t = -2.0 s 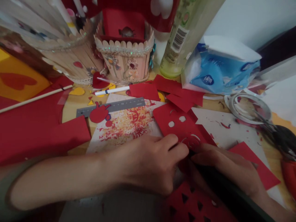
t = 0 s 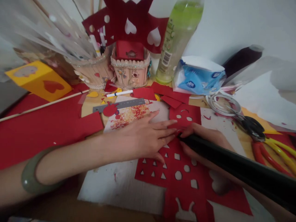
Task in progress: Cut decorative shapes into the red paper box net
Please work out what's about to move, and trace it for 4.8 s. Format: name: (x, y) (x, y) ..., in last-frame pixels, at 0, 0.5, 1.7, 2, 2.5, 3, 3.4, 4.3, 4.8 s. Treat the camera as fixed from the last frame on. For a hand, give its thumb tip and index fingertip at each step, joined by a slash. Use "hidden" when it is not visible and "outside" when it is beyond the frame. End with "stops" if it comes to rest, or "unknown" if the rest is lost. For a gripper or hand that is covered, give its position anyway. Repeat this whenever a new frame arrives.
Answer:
black craft knife: (231, 163) (220, 163) (229, 157) (242, 158) (239, 168) (230, 169) (227, 168) (224, 165) (223, 163)
left hand: (166, 160)/(174, 135) (170, 142)/(176, 136) (165, 140)/(175, 137) (165, 138)/(172, 136) (170, 144)/(176, 140) (173, 145)/(176, 140) (172, 146)/(175, 141) (170, 145)/(175, 141) (169, 147)/(175, 141)
right hand: (184, 143)/(184, 141) (184, 143)/(185, 144) (186, 144)/(185, 143) (185, 144)/(185, 141) (187, 146)/(187, 148) (186, 148)/(188, 149) (186, 152)/(187, 149) unknown

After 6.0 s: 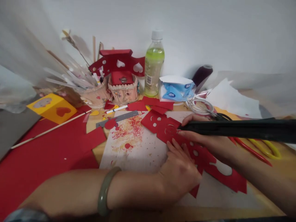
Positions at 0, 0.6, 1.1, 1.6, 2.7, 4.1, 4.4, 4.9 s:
black craft knife: (236, 129) (216, 135) (212, 137) (210, 140) (207, 136) (209, 134) stops
left hand: (188, 157)/(184, 145) (174, 156)/(176, 147) (172, 154)/(176, 147) (171, 155)/(176, 147) (171, 154)/(176, 146) stops
right hand: (179, 129)/(183, 128) (182, 132)/(182, 133) (181, 135)/(181, 136) (183, 137)/(182, 137) (182, 135)/(181, 137) stops

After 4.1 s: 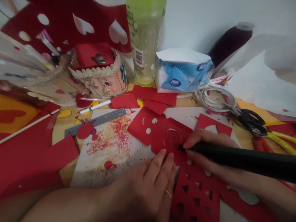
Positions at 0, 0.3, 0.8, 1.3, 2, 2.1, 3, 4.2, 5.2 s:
red paper box net with cut-out shapes: (184, 158) (184, 158) (183, 158) (183, 158) (185, 156) (187, 155) (197, 161) (195, 166) (196, 160)
black craft knife: (238, 159) (240, 160) (237, 161) (236, 160) (240, 154) (245, 154) (267, 148) (262, 155) (272, 150)
left hand: (168, 187)/(178, 167) (169, 186)/(177, 167) (170, 186)/(177, 166) (169, 187)/(177, 167) (170, 187)/(177, 168) (173, 178)/(176, 166) (169, 146)/(168, 148) (168, 149)/(164, 148) (143, 91)/(144, 93)
right hand: (187, 150)/(187, 151) (188, 149)/(188, 150) (187, 149)/(186, 150) (185, 149)/(186, 150) (188, 143)/(191, 143) (188, 141)/(191, 141) (190, 143)/(190, 145) (185, 150)/(183, 149) (196, 138)/(194, 138)

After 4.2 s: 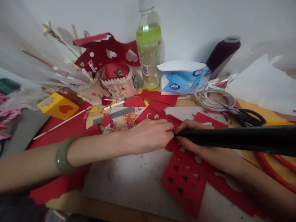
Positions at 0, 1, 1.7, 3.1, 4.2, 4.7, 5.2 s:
red paper box net with cut-out shapes: (186, 150) (184, 143) (188, 143) (211, 141) hidden hidden hidden
black craft knife: (234, 138) (240, 133) (275, 122) hidden hidden hidden hidden
left hand: (166, 138)/(164, 139) (144, 92)/(146, 92) (149, 127)/(143, 108) (177, 117)/(161, 115) (143, 91)/(151, 115) unknown
right hand: (177, 136)/(176, 136) (184, 126)/(184, 127) (206, 110)/(207, 110) unknown

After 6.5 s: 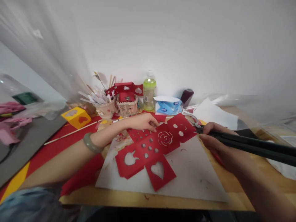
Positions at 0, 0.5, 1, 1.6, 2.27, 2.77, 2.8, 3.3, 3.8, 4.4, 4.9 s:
red paper box net with cut-out shapes: (156, 142) (157, 143) (156, 142) (159, 136) (166, 127) (167, 129) (167, 129) (161, 136) stops
black craft knife: (245, 144) (225, 145) (216, 139) (207, 152) (211, 153) (218, 161) (218, 161) (246, 139) (223, 135) (200, 136) (199, 133)
left hand: (161, 131)/(157, 132) (158, 130)/(157, 137) (157, 127)/(156, 133) (167, 120)/(163, 125) (166, 138)/(164, 135) (170, 148)/(166, 146) (170, 148)/(166, 147) (162, 151)/(163, 148) (165, 155)/(168, 148) (166, 156)/(168, 149) (162, 150)/(166, 148)
right hand: (198, 133)/(206, 138) (185, 148)/(188, 147) (187, 125)/(191, 122) (185, 130)/(182, 124) (192, 127)/(191, 123) (199, 132)/(200, 128) (199, 133)/(200, 129) (215, 120)/(218, 122) (199, 130)/(200, 129) (179, 136)/(178, 134) (180, 129)/(181, 125)

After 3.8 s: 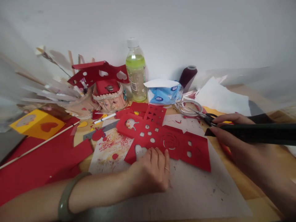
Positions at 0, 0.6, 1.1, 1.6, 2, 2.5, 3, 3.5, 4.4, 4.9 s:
red paper box net with cut-out shapes: (160, 138) (160, 137) (161, 137) (159, 139) (172, 113) (161, 89) (162, 99) (156, 104) (158, 107) (164, 109)
black craft knife: (252, 133) (215, 136) (211, 130) (214, 133) (295, 191) hidden outside (279, 164) (229, 136) (246, 129)
left hand: (164, 162)/(167, 151) (165, 165)/(168, 152) (159, 158)/(164, 152) (163, 162)/(164, 155) (176, 171)/(168, 157) (159, 124)/(159, 110) (158, 125)/(157, 115) (152, 120)/(154, 110) (146, 110)/(149, 107) (156, 139)/(159, 130)
right hand: (211, 126)/(211, 124) (182, 136)/(180, 133) (183, 125)/(183, 118) (173, 124)/(170, 118) (216, 121)/(232, 111) (258, 126)/(249, 110) (205, 129)/(215, 109) unknown

